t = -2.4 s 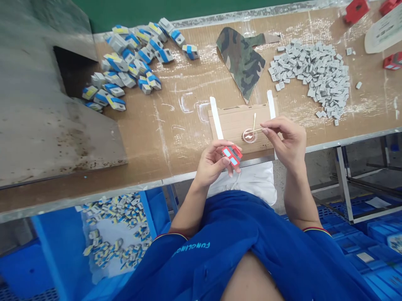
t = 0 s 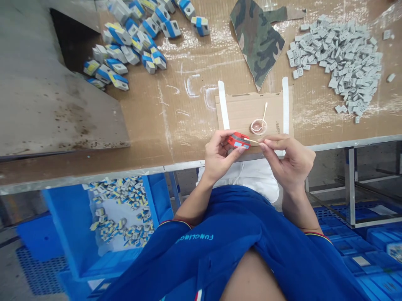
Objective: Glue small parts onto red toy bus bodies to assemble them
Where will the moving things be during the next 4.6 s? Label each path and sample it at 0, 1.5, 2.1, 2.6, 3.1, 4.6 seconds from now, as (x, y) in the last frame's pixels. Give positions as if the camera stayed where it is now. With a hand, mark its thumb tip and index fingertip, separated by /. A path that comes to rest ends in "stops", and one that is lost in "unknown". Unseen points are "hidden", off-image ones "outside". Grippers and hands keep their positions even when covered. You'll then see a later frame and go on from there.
red toy bus body: (237, 141) (235, 140) (235, 141) (236, 142) (238, 144) (244, 149)
cotton swab: (254, 142) (266, 128) stops
left hand: (246, 150)/(236, 136) (239, 148)/(232, 134) (240, 149)/(233, 134) (241, 151)/(235, 136) (243, 152)/(236, 137) (249, 161)/(249, 142)
right hand: (258, 147)/(261, 149) (271, 129)/(269, 129) (312, 122)/(304, 92) (290, 77)/(288, 77) (293, 82)/(287, 83) (253, 151)/(251, 154)

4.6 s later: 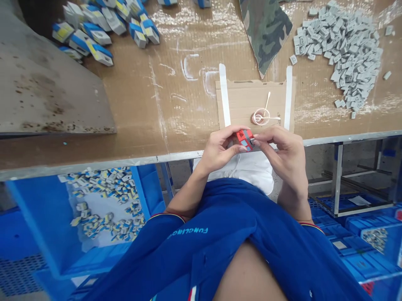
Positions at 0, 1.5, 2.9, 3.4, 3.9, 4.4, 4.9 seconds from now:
red toy bus body: (245, 140) (247, 149) (244, 148) (244, 148) (246, 146) (245, 148) (245, 144)
left hand: (250, 151)/(251, 132) (249, 159)/(257, 144) (244, 157)/(255, 142) (244, 156)/(253, 142) (245, 155)/(252, 139) (245, 158)/(251, 142) (246, 154)/(250, 138)
right hand: (254, 141)/(253, 144) (251, 156)/(257, 161) (249, 155)/(253, 162) (248, 156)/(252, 164) (248, 156)/(251, 162) (248, 157)/(254, 163) (248, 153)/(253, 160)

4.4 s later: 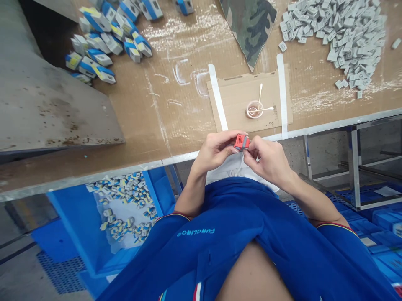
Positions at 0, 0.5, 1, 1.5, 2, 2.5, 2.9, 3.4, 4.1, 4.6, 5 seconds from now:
cotton swab: (263, 110) (263, 110) (263, 110) (263, 110) (263, 110) (263, 110) (263, 110) (263, 110) (263, 110) (260, 108) (260, 102)
small flat gray plastic piece: hidden hidden hidden hidden hidden hidden hidden (246, 147) (240, 136) (240, 133) (240, 132)
right hand: (246, 151)/(252, 157) (245, 147)/(251, 153) (247, 150)/(250, 155) (245, 154)/(253, 160) (245, 155)/(250, 164) (244, 154)/(249, 164) (245, 153)/(245, 160) (245, 154)/(245, 164) (273, 123)/(280, 105) (259, 108)/(255, 108) (265, 101)/(264, 101)

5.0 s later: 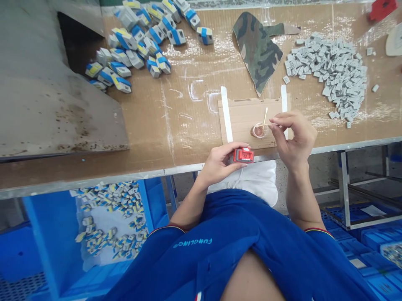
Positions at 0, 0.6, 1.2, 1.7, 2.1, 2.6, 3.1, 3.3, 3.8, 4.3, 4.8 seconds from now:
cotton swab: (267, 125) (282, 133) (261, 151) (261, 152) (260, 152) (260, 153) (259, 154) (260, 156) (261, 158) (260, 160) (271, 136)
right hand: (271, 126)/(271, 126) (292, 129)/(294, 129) (265, 152)/(269, 147) (265, 153)/(269, 148) (264, 154)/(268, 148) (262, 157)/(265, 155) (261, 160)/(262, 160) (263, 160)/(263, 161) (265, 161)/(264, 163) (262, 164)/(262, 163) (286, 137)/(285, 135)

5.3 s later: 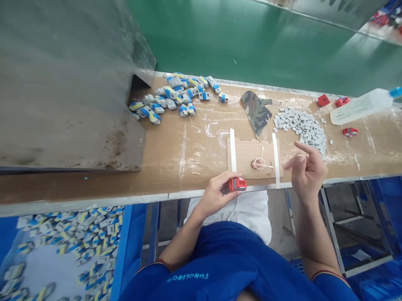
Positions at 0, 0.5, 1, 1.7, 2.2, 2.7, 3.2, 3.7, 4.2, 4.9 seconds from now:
red toy bus body: (237, 185) (232, 182) (231, 181) (240, 187) (246, 185) (243, 185) (252, 194) (252, 201) (237, 213) (239, 214)
gray, blue and yellow toy part: (223, 97) (223, 97) (230, 101) (275, 181) (260, 184) (253, 185) (256, 182) (255, 188) (239, 203) (240, 202)
left hand: (243, 192)/(243, 178) (238, 189)/(237, 175) (237, 189)/(237, 173) (244, 200)/(244, 179) (252, 198)/(249, 177) (252, 195)/(247, 181) (256, 207)/(253, 174) (254, 209)/(254, 181) (241, 220)/(238, 197) (238, 220)/(236, 196)
right hand: (292, 155)/(290, 142) (246, 98)/(250, 102) (226, 107)/(225, 100) (277, 186)/(274, 169) (256, 193)/(260, 182) (251, 192)/(253, 190) (251, 197)/(261, 178) (253, 206)/(258, 183) (240, 218)/(243, 201) (242, 222)/(244, 195)

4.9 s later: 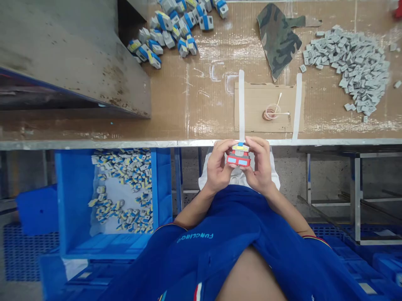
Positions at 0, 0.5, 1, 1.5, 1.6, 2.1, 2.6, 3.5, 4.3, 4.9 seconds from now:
red toy bus body: (239, 160) (240, 154) (243, 146) (251, 144) (251, 142) (245, 140) (239, 140) (240, 142) (241, 144) (243, 144)
gray, blue and yellow toy part: (241, 148) (246, 146) (250, 138) (259, 135) (259, 134) (252, 132) (247, 132) (247, 135) (249, 137) (250, 137)
left hand: (237, 165)/(238, 144) (236, 153)/(243, 139) (244, 146)/(247, 134) (252, 143)/(254, 130) (253, 141)/(255, 129) (249, 140)/(248, 129) (242, 136)/(246, 127) (243, 139)/(246, 125) (243, 141)/(247, 132) (244, 144)/(248, 131)
right hand: (241, 167)/(245, 140) (228, 162)/(241, 131) (235, 150)/(245, 123) (244, 145)/(254, 121) (244, 144)/(253, 120) (239, 141)/(247, 118) (233, 142)/(241, 120) (232, 144)/(242, 122) (233, 147)/(242, 123) (234, 149)/(246, 120)

